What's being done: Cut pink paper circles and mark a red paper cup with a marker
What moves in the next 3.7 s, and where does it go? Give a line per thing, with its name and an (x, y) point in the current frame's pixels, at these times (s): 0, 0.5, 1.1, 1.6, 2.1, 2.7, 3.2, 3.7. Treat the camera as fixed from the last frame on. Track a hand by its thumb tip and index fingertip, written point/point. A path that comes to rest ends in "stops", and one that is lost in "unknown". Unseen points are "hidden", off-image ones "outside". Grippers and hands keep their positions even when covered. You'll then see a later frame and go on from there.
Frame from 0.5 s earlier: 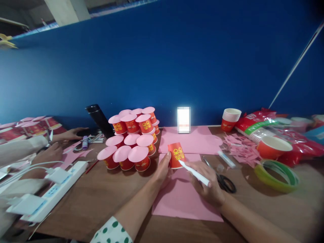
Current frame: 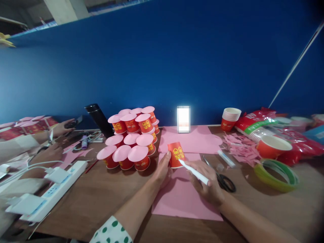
white marker: (194, 172) (194, 172) (194, 173) (194, 173) (192, 177) (191, 170) (192, 164) (190, 162)
right hand: (190, 172)/(184, 163) (190, 172)/(183, 164) (190, 172)/(184, 163) (190, 172)/(183, 163) (190, 178)/(180, 169) (190, 173)/(181, 163) (191, 168)/(183, 157) (192, 167)/(183, 154)

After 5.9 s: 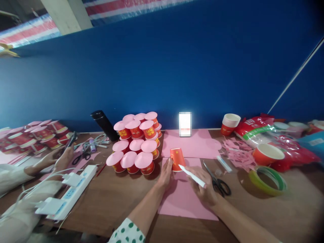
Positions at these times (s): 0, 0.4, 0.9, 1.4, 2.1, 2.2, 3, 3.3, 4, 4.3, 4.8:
white marker: (192, 176) (192, 176) (192, 176) (193, 177) (194, 176) (193, 176) (193, 176) (193, 175) (194, 174) (195, 173) (197, 171)

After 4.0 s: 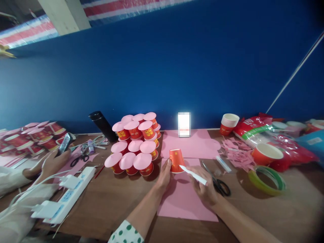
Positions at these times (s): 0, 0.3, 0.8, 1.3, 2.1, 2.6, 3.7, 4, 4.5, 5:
white marker: (193, 175) (194, 174) (196, 172) (197, 171) (201, 171) (193, 170) (188, 170) stops
right hand: (191, 175)/(184, 169) (192, 173)/(186, 169) (193, 172)/(187, 167) (194, 170)/(188, 165) (197, 171)/(192, 172) (190, 170)/(185, 162) (188, 174)/(182, 162) stops

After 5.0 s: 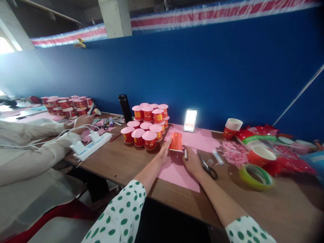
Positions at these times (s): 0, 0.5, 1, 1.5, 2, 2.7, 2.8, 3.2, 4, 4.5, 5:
left hand: (172, 139)/(177, 140) (172, 139)/(178, 141) (171, 138)/(177, 140) (165, 136)/(172, 137) (166, 136)/(172, 137) (166, 137)/(172, 139) stops
right hand: (185, 155)/(182, 146) (185, 158)/(182, 147) (185, 155)/(181, 147) (184, 151)/(182, 147) (184, 153)/(182, 146) (184, 152)/(182, 147) (185, 152)/(183, 146) (188, 149)/(185, 145) (184, 154)/(182, 150) stops

